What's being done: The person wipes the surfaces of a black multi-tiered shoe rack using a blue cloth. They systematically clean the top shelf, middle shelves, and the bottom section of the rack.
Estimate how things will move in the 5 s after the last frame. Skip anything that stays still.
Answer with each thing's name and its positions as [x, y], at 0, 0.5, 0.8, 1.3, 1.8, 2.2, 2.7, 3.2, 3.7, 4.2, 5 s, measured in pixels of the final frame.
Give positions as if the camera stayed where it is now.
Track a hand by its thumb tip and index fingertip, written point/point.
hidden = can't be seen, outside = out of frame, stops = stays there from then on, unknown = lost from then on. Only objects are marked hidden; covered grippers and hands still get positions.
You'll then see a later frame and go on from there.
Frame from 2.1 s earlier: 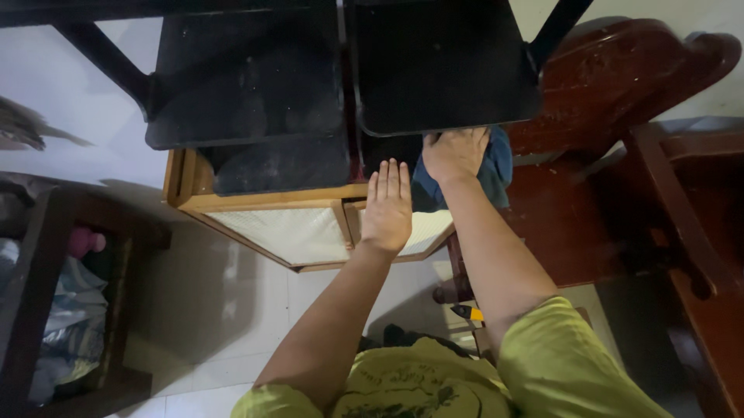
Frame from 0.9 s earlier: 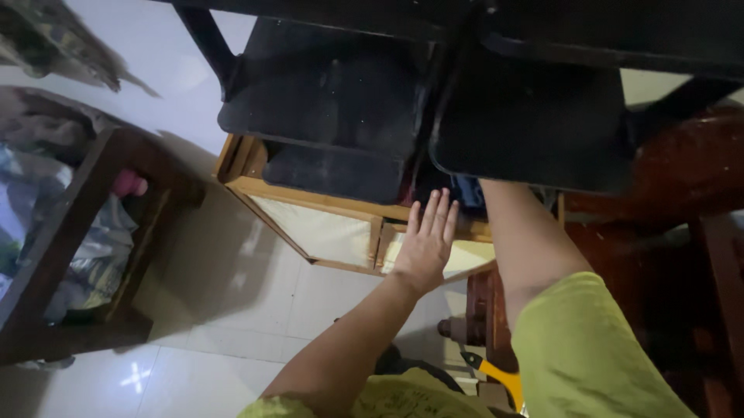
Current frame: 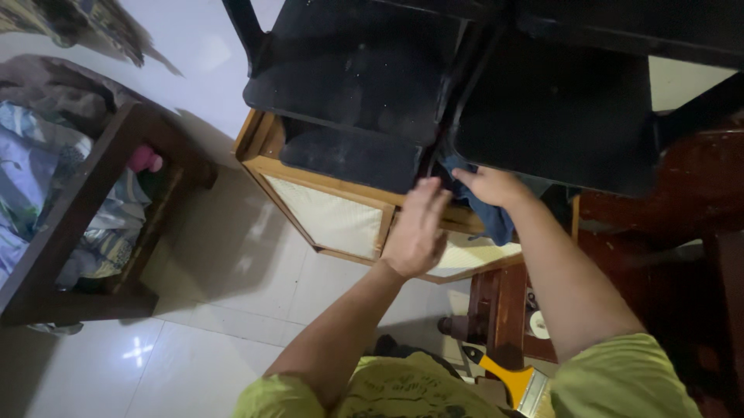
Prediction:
blue cloth: [488, 209] [489, 207] [492, 207] [484, 206] [411, 284] [496, 266] [507, 129] [489, 95] [504, 137] [505, 134] [483, 140]
left hand: [440, 226]/[445, 185] [440, 203]/[424, 175] [441, 204]/[423, 172] [426, 214]/[418, 163] [365, 252]/[366, 222] [400, 214]/[384, 184] [457, 125]/[463, 135] [454, 125]/[463, 125] [451, 124]/[465, 132] [454, 125]/[464, 123] [440, 115]/[465, 118]
right hand: [454, 172]/[459, 162] [454, 172]/[453, 154] [442, 177]/[452, 173] [467, 225]/[441, 206] [429, 278]/[404, 258] [564, 228]/[554, 190] [489, 92]/[505, 57] [482, 7]/[481, 4] [507, 93]/[469, 84] [501, 103]/[461, 82] [498, 166]/[474, 149]

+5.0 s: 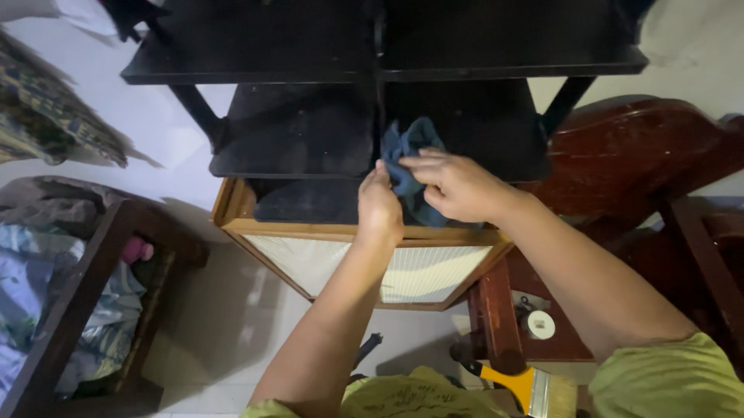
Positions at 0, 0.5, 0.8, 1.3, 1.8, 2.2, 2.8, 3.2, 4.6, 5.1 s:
blue cloth: [412, 172] [492, 162] [471, 135] [452, 118] [464, 145] [499, 143] [519, 165] [441, 265] [470, 16] [495, 87]
left hand: [377, 159]/[399, 157] [402, 161]/[410, 165] [399, 161]/[408, 166] [400, 164]/[400, 161] [403, 165]/[403, 167] [401, 164]/[395, 163] [404, 164]/[398, 161] [406, 158]/[402, 159] [422, 153]/[449, 73] [435, 161]/[443, 81]
right hand: [429, 190]/[407, 181] [489, 159]/[477, 130] [439, 100]/[455, 74] [390, 62]/[397, 64] [420, 94]/[433, 85] [473, 114]/[516, 88] [508, 201]/[513, 185] [443, 257]/[432, 229] outside [432, 64]/[404, 35]

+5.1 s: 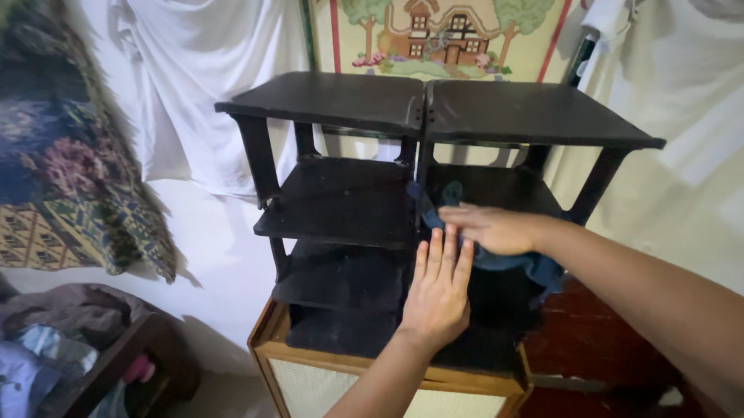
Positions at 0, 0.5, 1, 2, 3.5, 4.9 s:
blue cloth: [494, 250] [526, 255] [516, 152] [504, 137] [374, 159] [407, 77]
left hand: [460, 289]/[465, 240] [480, 300]/[472, 233] [439, 159]/[450, 132] [453, 152]/[442, 144] [342, 152]/[308, 137] [357, 154]/[305, 125]
right hand: [455, 233]/[437, 217] [547, 243]/[524, 224] [502, 111]/[477, 98] [457, 116]/[456, 102] [345, 146]/[341, 129] [398, 8]/[396, 22]

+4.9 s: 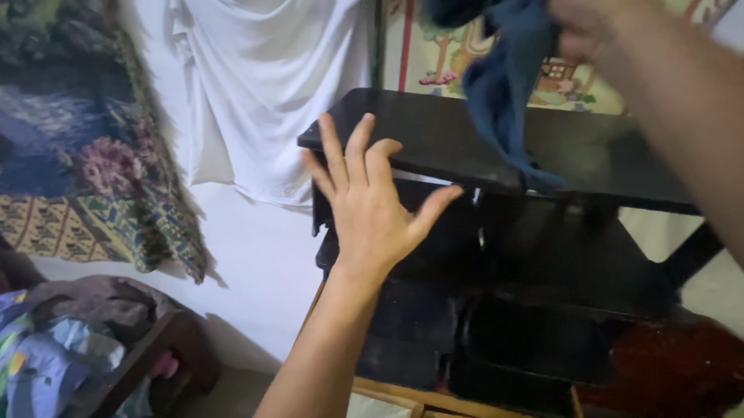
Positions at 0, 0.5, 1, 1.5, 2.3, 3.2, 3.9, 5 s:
blue cloth: [506, 75] [580, 132] [603, 143] [515, 121] [561, 200] [433, 255] [430, 241] [384, 324]
left hand: [456, 187]/[394, 144] [577, 202]/[531, 168] [564, 195]/[528, 169] [571, 178]/[493, 139] [403, 225]/[301, 205] [345, 250]/[307, 219] [347, 253]/[310, 222] [342, 243]/[308, 216]
right hand: outside/[504, 2] [527, 115]/[525, 105] [572, 142]/[549, 130] [487, 94]/[471, 69] [499, 259]/[472, 240] [402, 189]/[432, 196] [379, 188]/[375, 174] [377, 304]/[360, 277]

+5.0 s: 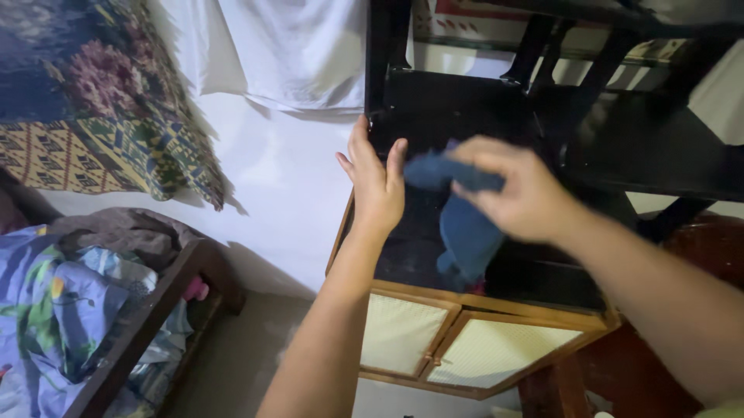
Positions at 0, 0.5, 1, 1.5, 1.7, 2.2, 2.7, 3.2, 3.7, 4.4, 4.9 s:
blue cloth: [465, 215] [498, 146] [459, 149] [502, 188] [498, 208] [462, 271] [427, 243] [448, 233] [434, 213] [416, 211] [411, 208]
left hand: [402, 143]/[361, 117] [399, 148]/[359, 115] [382, 135]/[361, 112] [382, 136]/[362, 113] [384, 138]/[362, 113] [342, 179]/[304, 175] [373, 216]/[350, 189] [373, 217]/[353, 190] [372, 212]/[353, 188] stops
right hand: [455, 196]/[438, 169] [498, 78]/[521, 100] [401, 98]/[389, 91] [460, 155]/[440, 155] [482, 183]/[455, 177] [489, 219]/[477, 215] [413, 196]/[453, 186] [438, 167]/[439, 153] [406, 163]/[405, 145] [382, 159]/[383, 151] [385, 158]/[383, 149]

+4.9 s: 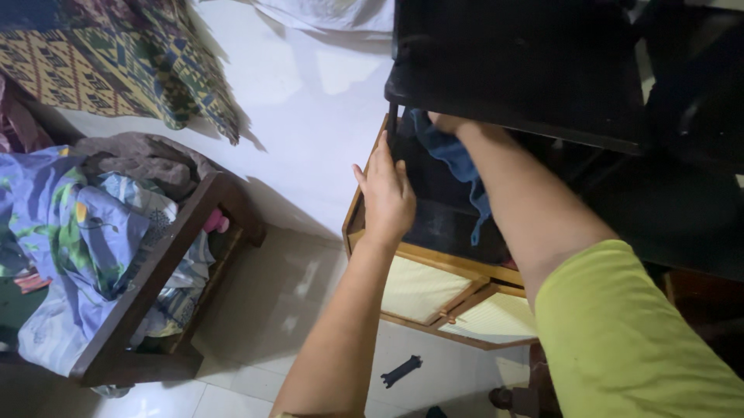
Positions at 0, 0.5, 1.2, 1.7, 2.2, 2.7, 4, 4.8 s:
blue cloth: [453, 157] [467, 180] [473, 242] [379, 358] [387, 349] [416, 259] [491, 185] [491, 204]
left hand: [402, 164]/[384, 133] [406, 156]/[385, 131] [401, 156]/[383, 133] [352, 196]/[324, 175] [364, 315]/[346, 261] [412, 238]/[423, 222] [544, 220]/[537, 193] [545, 237]/[533, 225]
right hand: [428, 90]/[427, 76] [427, 133]/[406, 113] [440, 224]/[413, 198] [379, 323]/[372, 300] [386, 333]/[376, 302] [479, 238]/[489, 215] [532, 241]/[597, 197] [534, 225]/[594, 186]

